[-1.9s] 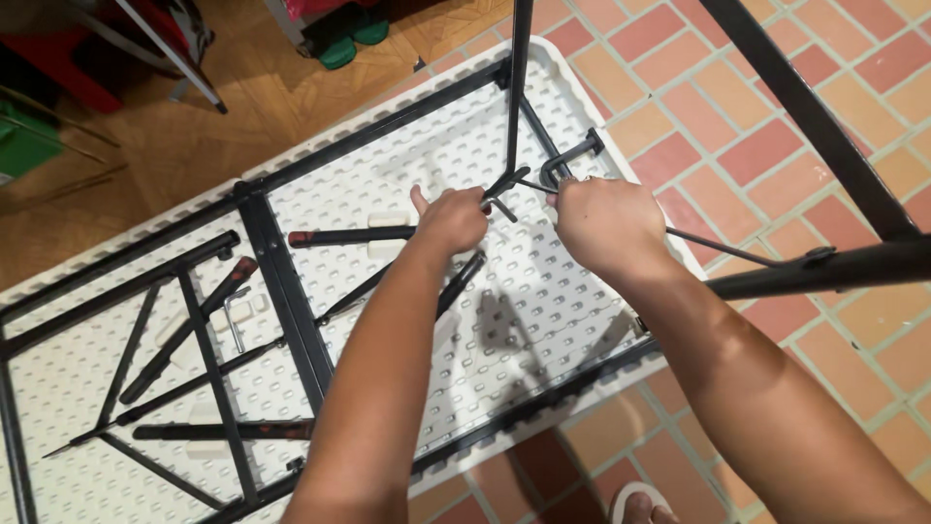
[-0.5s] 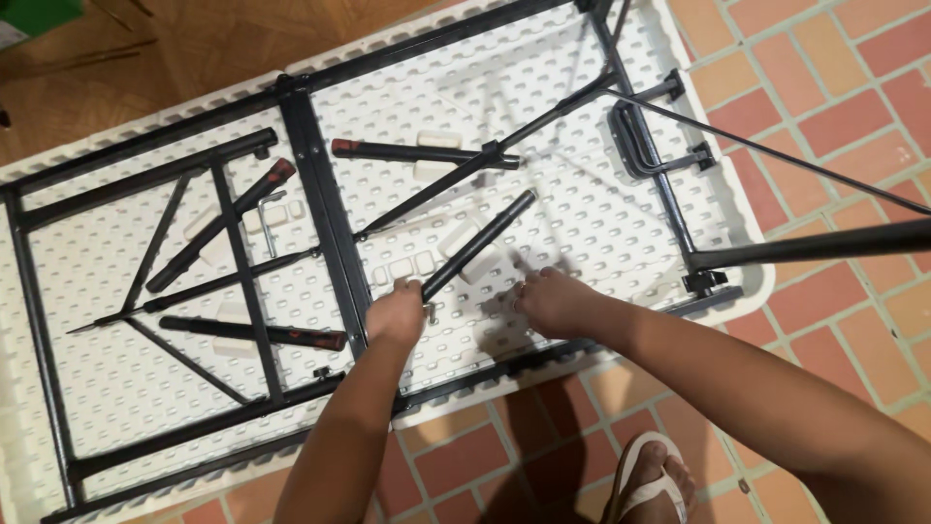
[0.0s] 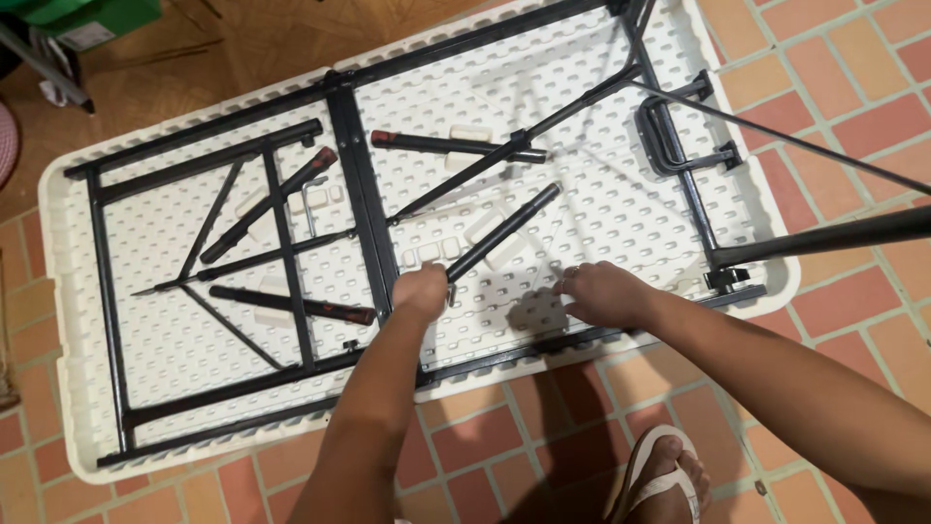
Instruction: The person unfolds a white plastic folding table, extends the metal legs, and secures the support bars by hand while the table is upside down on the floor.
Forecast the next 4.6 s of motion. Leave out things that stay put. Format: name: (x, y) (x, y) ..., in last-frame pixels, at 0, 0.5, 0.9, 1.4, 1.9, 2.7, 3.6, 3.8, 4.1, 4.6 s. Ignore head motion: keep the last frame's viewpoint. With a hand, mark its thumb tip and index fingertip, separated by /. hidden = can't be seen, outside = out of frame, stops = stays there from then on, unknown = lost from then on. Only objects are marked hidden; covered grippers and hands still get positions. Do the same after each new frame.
L-shaped metal pin: (451, 294) (444, 293) (390, 297) (414, 277) (405, 268) (399, 262) (397, 265) (396, 260) (396, 258) (398, 253)
left hand: (437, 290)/(436, 280) (438, 301)/(447, 290) (386, 300)/(396, 294) (354, 307)/(351, 272) (338, 328)/(328, 282) (335, 328)/(331, 282) (340, 329)/(333, 281) (343, 325)/(331, 279) (364, 323)/(376, 266) (399, 307)/(392, 264)
right hand: (571, 313)/(557, 294) (514, 308)/(500, 291) (449, 305)/(441, 292) (443, 275)/(439, 284) (427, 268)/(430, 276) (427, 268)/(433, 264) (420, 275)/(410, 266) (415, 265)/(412, 259) (408, 251)/(410, 242) (400, 241)/(411, 240)

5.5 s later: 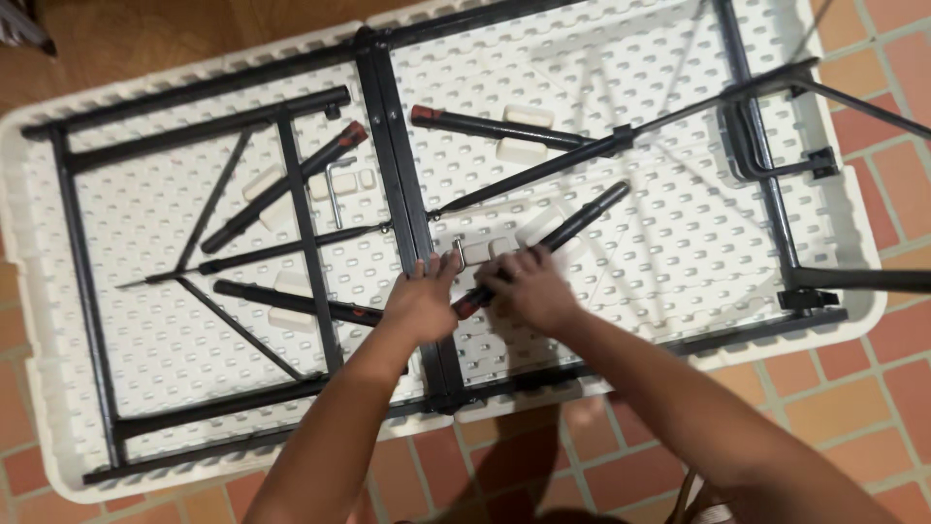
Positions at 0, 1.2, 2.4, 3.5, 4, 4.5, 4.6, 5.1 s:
black leg extension tube with red cap: (550, 243) (534, 235) (590, 185) hidden hidden hidden hidden hidden
left hand: (459, 313)/(451, 252) (444, 316)/(441, 253) (542, 274)/(508, 180) outside outside outside outside outside
right hand: (503, 305)/(483, 274) (469, 307)/(459, 283) (597, 201)/(601, 147) unknown

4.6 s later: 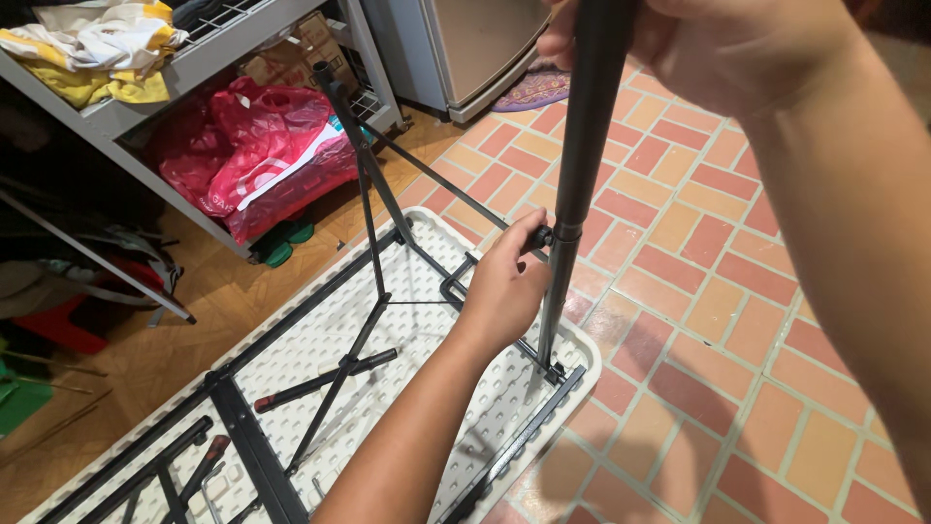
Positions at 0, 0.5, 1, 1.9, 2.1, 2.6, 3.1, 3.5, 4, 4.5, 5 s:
black leg extension tube with red cap: (591, 102) (599, 109) (592, 115) (588, 123) (595, 123) hidden hidden hidden (584, 130) (577, 128) (585, 126)
left hand: (546, 262)/(539, 213) (546, 234)/(555, 237) (544, 226)/(558, 230) (546, 212)/(548, 246) (515, 246)/(538, 210) (541, 230)/(545, 237) (538, 216)/(539, 252) (531, 222)/(536, 241) (546, 231)/(540, 250) (550, 219)/(555, 243) (571, 226)/(568, 254)
right hand: outside/(610, 5) (669, 3)/(630, 31) (666, 16)/(607, 40) (663, 12)/(590, 78) (672, 13)/(595, 78) unknown

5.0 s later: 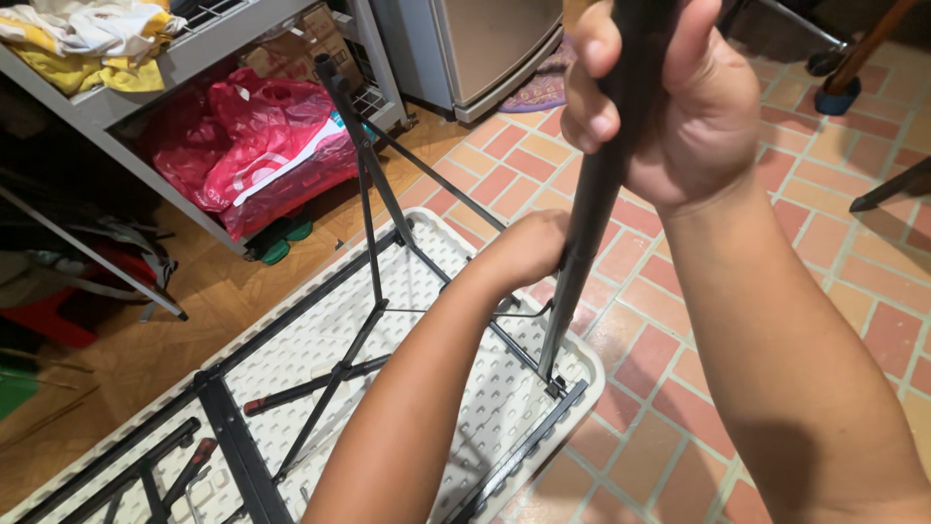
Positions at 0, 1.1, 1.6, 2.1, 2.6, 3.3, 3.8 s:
black leg extension tube with red cap: (617, 124) (615, 180) hidden hidden hidden hidden hidden
black leg extension tube with red cap: (319, 383) (319, 383) (319, 383) (319, 383) (325, 399) (329, 398) (335, 399)
left hand: (586, 225)/(581, 253) (447, 288)/(427, 256) (327, 414)/(300, 393) (296, 441)/(300, 409) (311, 413)/(313, 403) (314, 420)/(314, 406) (313, 410)/(316, 405)
right hand: (713, 7)/(627, 66) (548, 308)/(548, 276) (403, 428)/(381, 418) (357, 392)/(376, 370) (358, 396)/(373, 375) (370, 406)/(382, 386) (367, 396)/(372, 382)

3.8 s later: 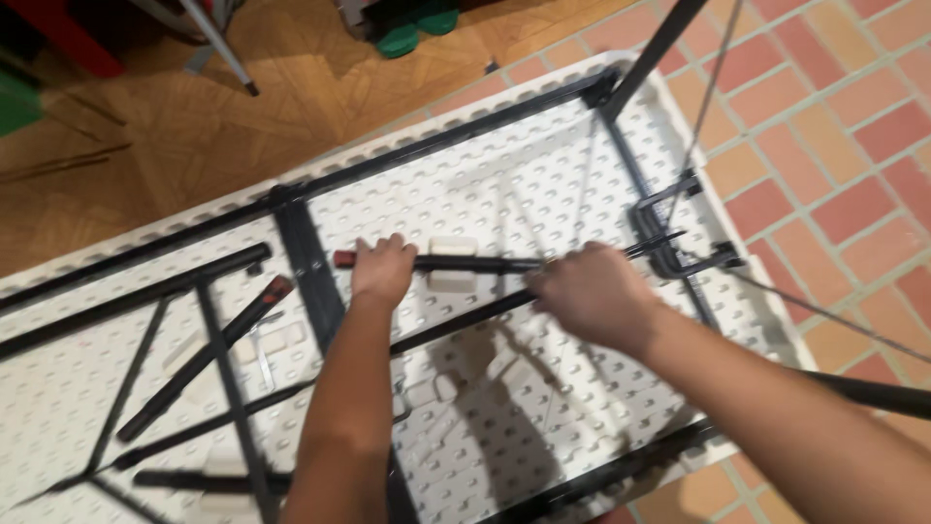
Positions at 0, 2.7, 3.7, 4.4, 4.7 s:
black leg extension tube with red cap: (444, 263) outside hidden hidden hidden
left hand: (405, 262)/(407, 256) (779, 148)/outside (785, 176)/outside (772, 197)/(867, 30) (756, 198)/(842, 36)
right hand: (541, 303)/(545, 284) outside outside outside outside

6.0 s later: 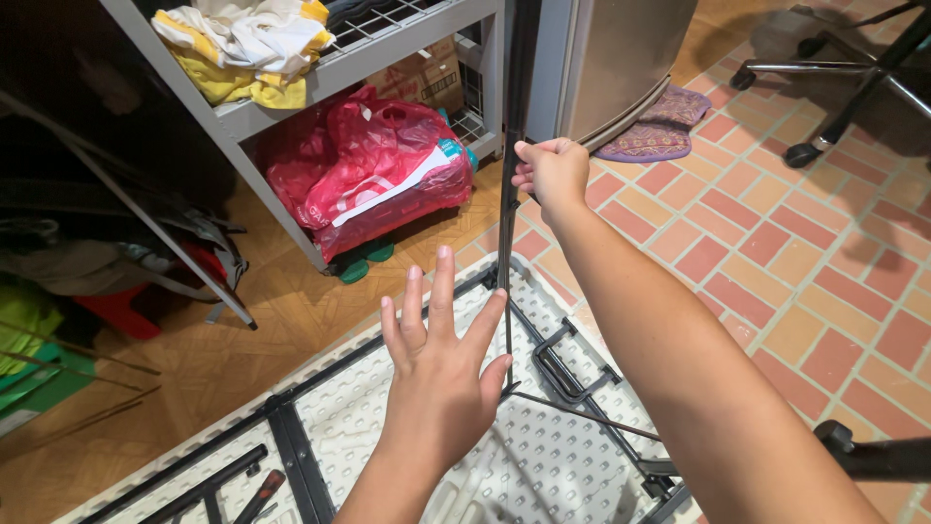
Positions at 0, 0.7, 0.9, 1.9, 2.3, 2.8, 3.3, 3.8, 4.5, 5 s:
L-shaped metal pin: hidden hidden hidden outside outside outside outside outside outside (285, 430)
left hand: (506, 360)/(500, 297) (390, 393)/(375, 326) (366, 414)/(344, 348) outside outside outside outside outside outside outside
right hand: (521, 142)/(529, 154) (472, 268)/(486, 209) (450, 305)/(453, 247) outside outside outside outside outside outside (246, 411)/(260, 414)

